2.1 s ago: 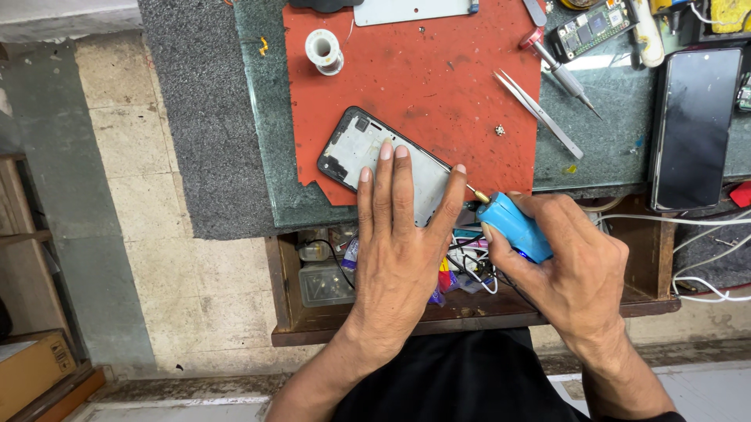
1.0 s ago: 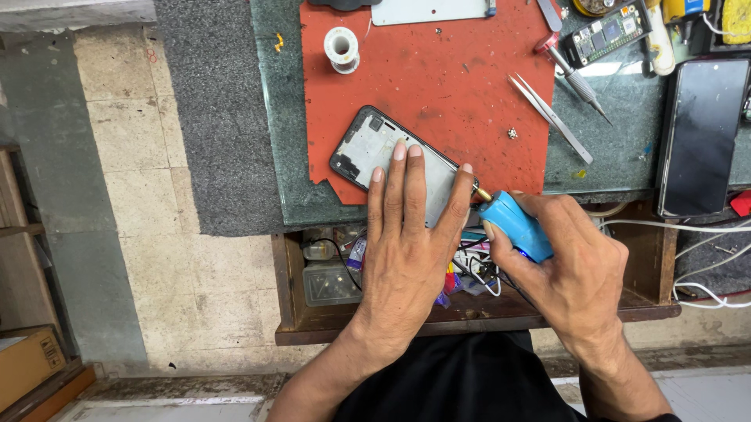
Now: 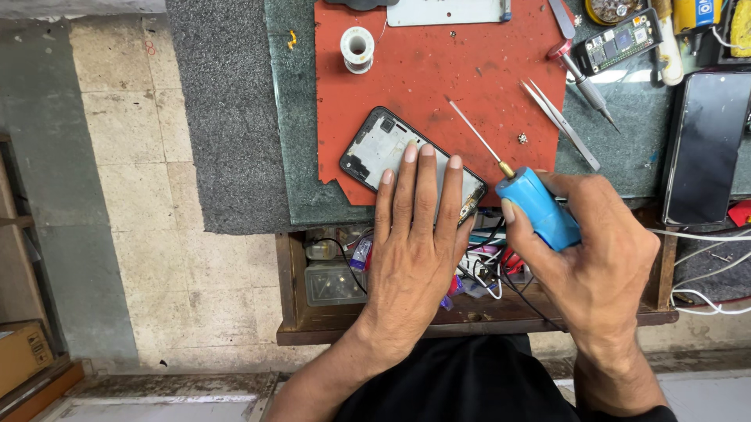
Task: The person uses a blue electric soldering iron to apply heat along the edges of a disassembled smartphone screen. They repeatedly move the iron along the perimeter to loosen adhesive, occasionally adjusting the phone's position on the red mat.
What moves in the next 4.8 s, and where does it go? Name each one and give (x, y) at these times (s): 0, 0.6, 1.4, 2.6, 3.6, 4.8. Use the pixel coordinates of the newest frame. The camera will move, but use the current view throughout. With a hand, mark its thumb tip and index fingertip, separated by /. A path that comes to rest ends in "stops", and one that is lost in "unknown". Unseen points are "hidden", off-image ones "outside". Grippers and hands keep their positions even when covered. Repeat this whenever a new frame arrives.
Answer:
blue electric soldering iron: (536, 207) (486, 275) (526, 238) (481, 191) (481, 186) (484, 199)
left hand: (477, 220)/(455, 159) (394, 216)/(395, 211) (205, 207)/(196, 208) (422, 199)/(415, 137) stops
right hand: (510, 203)/(542, 183) (463, 285)/(483, 253) (502, 239)/(529, 214) (455, 195)/(483, 165) (457, 193)/(480, 160) (459, 202)/(489, 173)

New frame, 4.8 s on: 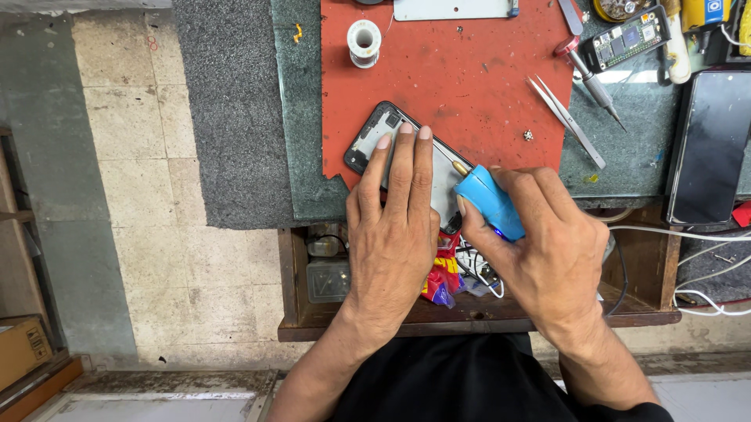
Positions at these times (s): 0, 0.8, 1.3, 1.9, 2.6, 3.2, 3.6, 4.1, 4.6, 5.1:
blue electric soldering iron: (489, 202) (499, 200) (491, 201) (503, 217) (491, 210) (505, 219) (515, 229) (514, 230) (508, 224) (507, 225)
left hand: (423, 202)/(423, 137) (419, 205)/(426, 137) (427, 201)/(425, 140) (427, 206)/(435, 140) (426, 204)/(431, 142) (429, 204)/(441, 145) stops
right hand: (464, 204)/(495, 176) (473, 200)/(504, 173) (465, 202)/(495, 173) (476, 217)/(509, 191) (465, 212)/(498, 185) (476, 219)/(509, 191) (488, 229)/(520, 203) (488, 228)/(519, 202) (481, 224)/(513, 198) (481, 225)/(514, 200)

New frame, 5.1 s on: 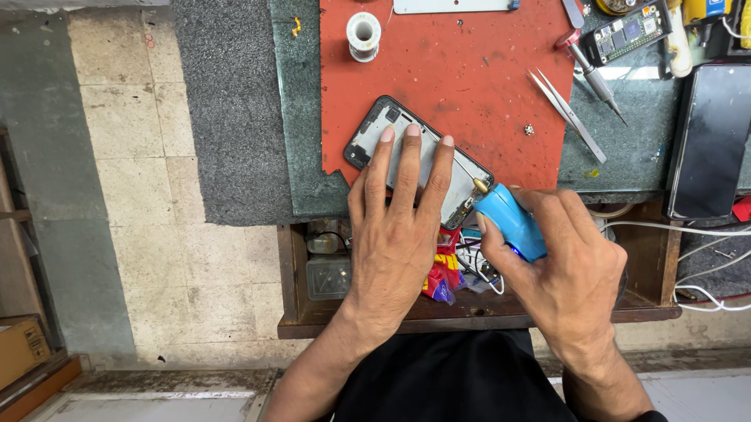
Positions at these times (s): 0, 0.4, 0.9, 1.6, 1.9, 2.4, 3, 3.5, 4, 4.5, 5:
blue electric soldering iron: (509, 220) (513, 224) (505, 216) (481, 276) (494, 289) (549, 246) (544, 233) (543, 233) (541, 233) (544, 236) (549, 241)
left hand: (429, 196)/(446, 144) (430, 200)/(445, 144) (432, 198)/(442, 141) (377, 216)/(378, 209) (253, 215)/(252, 220) (224, 198)/(209, 187) (482, 220)/(478, 167) (479, 216)/(483, 168) (477, 216)/(482, 167) (476, 215)/(485, 169) (465, 216)/(489, 171)
right hand: (483, 221)/(516, 195) (483, 222)/(517, 196) (481, 215)/(512, 189) (458, 286)/(477, 249) (476, 296)/(495, 263) (523, 247)/(554, 221) (518, 233)/(546, 202) (517, 234)/(545, 205) (513, 237)/(545, 202) (513, 240)/(546, 207) (518, 242)/(554, 213)

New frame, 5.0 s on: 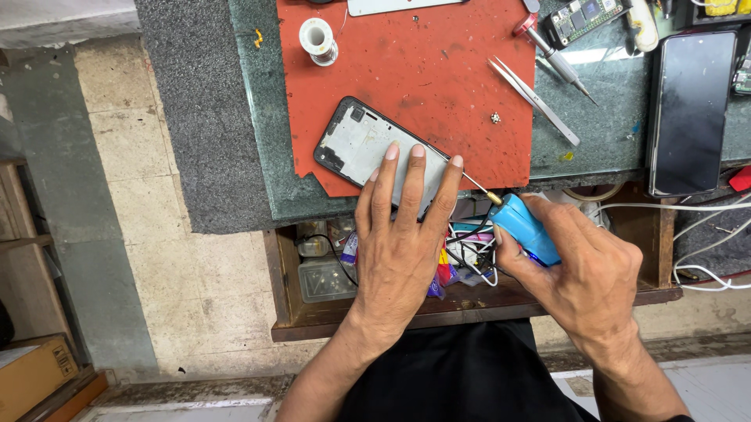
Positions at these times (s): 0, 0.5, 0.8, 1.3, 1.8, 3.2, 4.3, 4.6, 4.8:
blue electric soldering iron: (524, 229) (538, 242) (538, 242) (526, 233) (535, 240) (555, 230) (485, 273) (481, 276) (524, 234)
disassembled smartphone frame: (387, 159) (388, 159) (387, 159) (388, 159) (388, 158) (395, 158) (370, 153) stops
left hand: (442, 210)/(457, 164) (442, 212)/(463, 167) (437, 211)/(466, 169) (437, 212)/(465, 168) (437, 210)/(465, 168) (428, 235)/(429, 139) (382, 209)/(384, 207) (205, 215)/(196, 222) (93, 212)/(115, 222)
right hand: (494, 233)/(527, 200) (511, 245)/(541, 220) (511, 245)/(542, 221) (496, 238)/(529, 210) (504, 241)/(537, 217) (531, 224)/(558, 202) (461, 282)/(483, 245) (463, 279)/(482, 246) (501, 234)/(523, 211)

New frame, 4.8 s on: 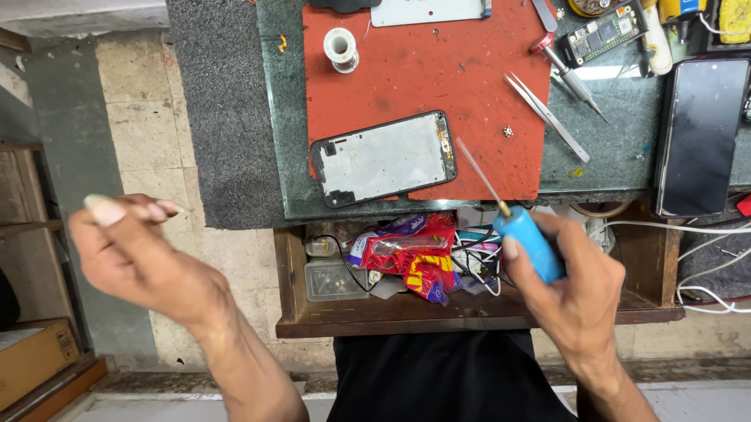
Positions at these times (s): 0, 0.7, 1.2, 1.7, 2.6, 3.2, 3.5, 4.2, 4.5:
blue electric soldering iron: (528, 243) (535, 202) (534, 193) (534, 194) (514, 212) (503, 216) (510, 217) (518, 226) (526, 232)
disassembled smartphone frame: (384, 159) (384, 159) (382, 158) (380, 159) (382, 158) (406, 169) stops
left hand: (118, 201)/(138, 212) (472, 189)/(443, 134) (453, 177)/(453, 130) (451, 180)/(458, 131) (455, 179)/(454, 130) (452, 189)/(404, 133) (449, 187)/(448, 133) (453, 185)/(440, 135) (453, 184)/(441, 134)
right hand: (505, 242)/(528, 220) (507, 202)/(532, 178) (505, 196)/(527, 168) (507, 195)/(530, 168) (489, 208)/(522, 196) (481, 210)/(513, 200) (485, 211)/(518, 199) (494, 219)/(528, 206) (500, 226)/(532, 212)

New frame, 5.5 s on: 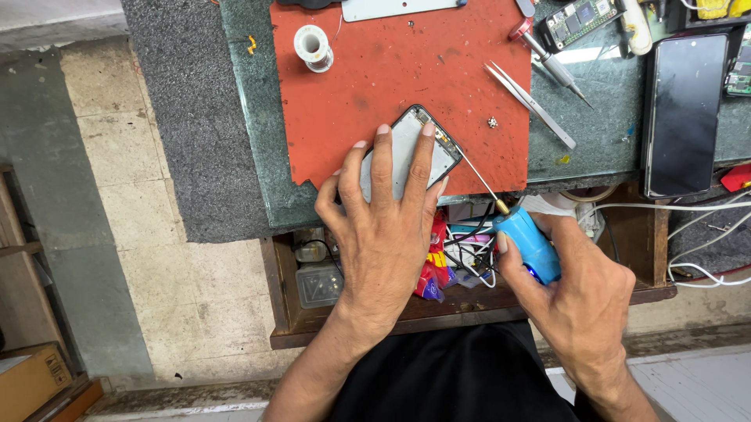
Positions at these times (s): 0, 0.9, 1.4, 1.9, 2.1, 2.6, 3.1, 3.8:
blue electric soldering iron: (527, 244) (503, 215) (497, 203) (495, 203) (495, 204) (485, 262) (458, 297) (543, 243)
left hand: (444, 185)/(426, 135) (442, 183)/(422, 131) (440, 183)/(420, 132) (442, 184)/(412, 132) (441, 184)/(409, 131) (392, 199)/(385, 185) (258, 235)/(251, 233) (397, 244)/(330, 170)
right hand: (501, 239)/(536, 223) (477, 212)/(513, 198) (471, 202)/(508, 189) (469, 202)/(505, 189) (469, 203)/(507, 190) (464, 265)/(484, 232) (444, 307)/(462, 272) (521, 243)/(546, 215)

